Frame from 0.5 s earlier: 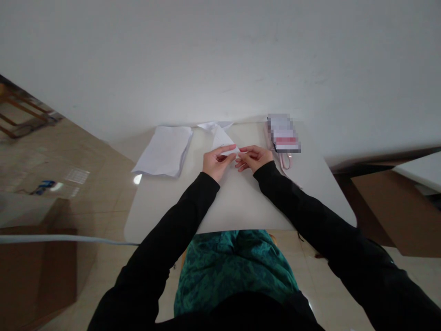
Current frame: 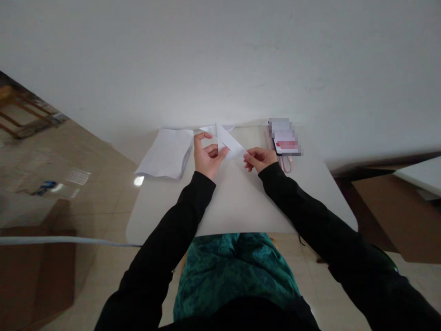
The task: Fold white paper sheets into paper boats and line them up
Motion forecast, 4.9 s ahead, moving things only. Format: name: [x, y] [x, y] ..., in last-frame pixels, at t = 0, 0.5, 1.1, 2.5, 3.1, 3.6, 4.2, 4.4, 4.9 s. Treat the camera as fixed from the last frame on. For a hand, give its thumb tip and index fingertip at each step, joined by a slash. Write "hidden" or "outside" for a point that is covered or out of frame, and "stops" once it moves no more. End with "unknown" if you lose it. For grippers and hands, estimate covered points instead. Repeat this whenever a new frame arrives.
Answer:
white folded paper: [228, 144] [231, 155] [229, 170] [233, 176] [229, 168] [225, 165] [216, 167] [219, 163] [223, 154]
left hand: [229, 149]/[211, 135] [213, 154]/[211, 131] [217, 174]/[218, 154] [218, 178]/[214, 173] [212, 158]/[213, 160] [217, 157]/[215, 148] [203, 144]/[208, 153] [212, 148]/[210, 147] [228, 154]/[218, 158]
right hand: [242, 155]/[245, 157] [243, 152]/[244, 156] [241, 162]/[239, 165] [241, 167]/[242, 167] [237, 161]/[239, 163] [236, 161]/[238, 163] [227, 168]/[229, 171] [229, 166]/[231, 169] [236, 163]/[232, 159]

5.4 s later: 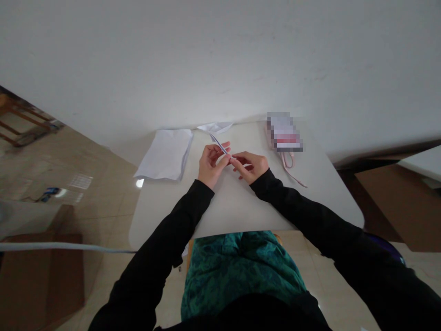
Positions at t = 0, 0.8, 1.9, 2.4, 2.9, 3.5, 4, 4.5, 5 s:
white folded paper: [223, 150] [232, 163] [226, 151] [233, 161] [233, 170] stops
left hand: [231, 156]/[220, 152] [228, 163]/[228, 148] [234, 160]/[218, 143] [230, 155]/[228, 160] [229, 156]/[230, 161] [232, 159]/[234, 162] [233, 160]/[235, 163] [233, 161]/[232, 166] [231, 157]/[232, 157]
right hand: [230, 163]/[231, 160] [239, 161]/[233, 154] [234, 160]/[231, 155] [235, 158]/[236, 156] [234, 158]/[234, 160] [234, 159]/[235, 158] [235, 158]/[238, 161] [228, 166]/[235, 174] [230, 167]/[232, 169]

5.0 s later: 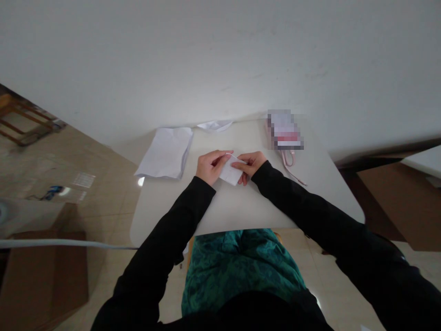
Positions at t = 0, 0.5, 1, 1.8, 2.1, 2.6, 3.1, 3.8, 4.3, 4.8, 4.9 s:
white folded paper: [232, 171] [234, 155] [234, 151] [239, 164] [241, 160] [237, 154] [232, 153] [232, 154] [231, 159] [228, 175] [228, 175]
left hand: [230, 155]/[232, 155] [239, 164]/[232, 156] [238, 163]/[234, 162] [232, 155]/[232, 163] [240, 163]/[237, 151] [235, 158]/[232, 159] [223, 149]/[224, 150] [236, 168]/[235, 161] [234, 163]/[226, 144] [232, 160]/[230, 162] [231, 158]/[231, 160]
right hand: [230, 165]/[232, 167] [235, 156]/[238, 158] [234, 157]/[238, 155] [242, 149]/[239, 151] [248, 144]/[245, 145] [236, 156]/[238, 160] [240, 152]/[242, 160] [235, 159]/[238, 159] [233, 166]/[236, 162] [230, 170]/[233, 173] [231, 168]/[233, 171]

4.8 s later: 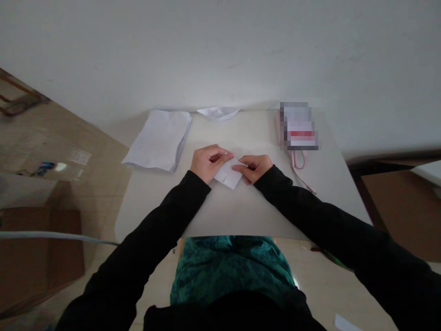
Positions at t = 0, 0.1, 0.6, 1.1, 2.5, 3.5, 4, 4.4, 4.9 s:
left hand: [234, 156]/[232, 158] [233, 154]/[233, 156] [228, 159]/[225, 163] [221, 166]/[217, 157] [221, 182]/[219, 175] [219, 165]/[218, 170] [221, 161]/[218, 166] stops
right hand: [232, 168]/[234, 171] [233, 165]/[234, 168] [240, 158]/[238, 161] [242, 158]/[243, 155] [237, 178]/[236, 173] [235, 165]/[241, 169] [236, 162]/[242, 170] stops

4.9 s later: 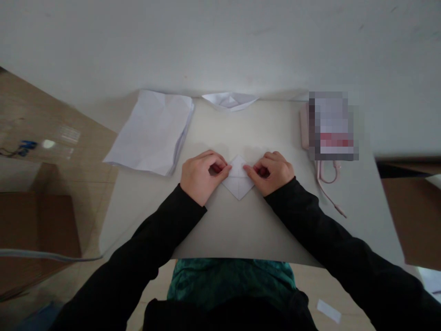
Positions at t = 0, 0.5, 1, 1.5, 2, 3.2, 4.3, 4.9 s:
left hand: [231, 167]/[226, 172] [231, 167]/[226, 172] [231, 167]/[226, 171] [223, 173]/[231, 175] [234, 189]/[236, 178] [236, 175]/[238, 173] stops
right hand: [245, 165]/[256, 176] [245, 166]/[239, 162] [246, 169]/[234, 166] [245, 168]/[234, 169] [241, 170]/[234, 169] [246, 173]/[235, 174] [247, 185]/[243, 177] [265, 179]/[259, 173]

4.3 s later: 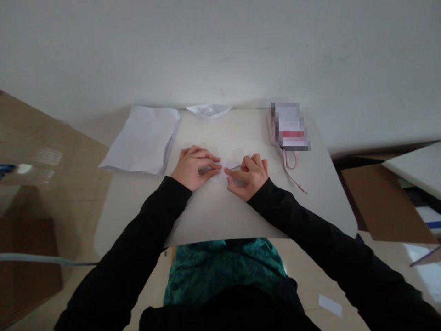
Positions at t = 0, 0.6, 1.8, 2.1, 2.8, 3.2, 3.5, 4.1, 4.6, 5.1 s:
white folded paper: [223, 173] [228, 172] [214, 173] [213, 174] [225, 171] [228, 169] [226, 168] [220, 171] [228, 163] [223, 170]
left hand: [220, 171]/[219, 169] [220, 171]/[219, 170] [209, 165]/[220, 164] [208, 170]/[215, 169] [219, 174]/[216, 174] [218, 174]/[217, 173] [217, 174]/[217, 150] [225, 170]/[216, 142] [221, 167]/[217, 144] [226, 174]/[222, 147]
right hand: [228, 178]/[225, 171] [243, 171]/[238, 167] [216, 183]/[215, 175] [211, 183]/[212, 183] [234, 167]/[232, 167] [239, 161]/[239, 160] [233, 163]/[236, 157] [225, 167]/[227, 164] [236, 155]/[238, 155] [229, 163]/[231, 164]

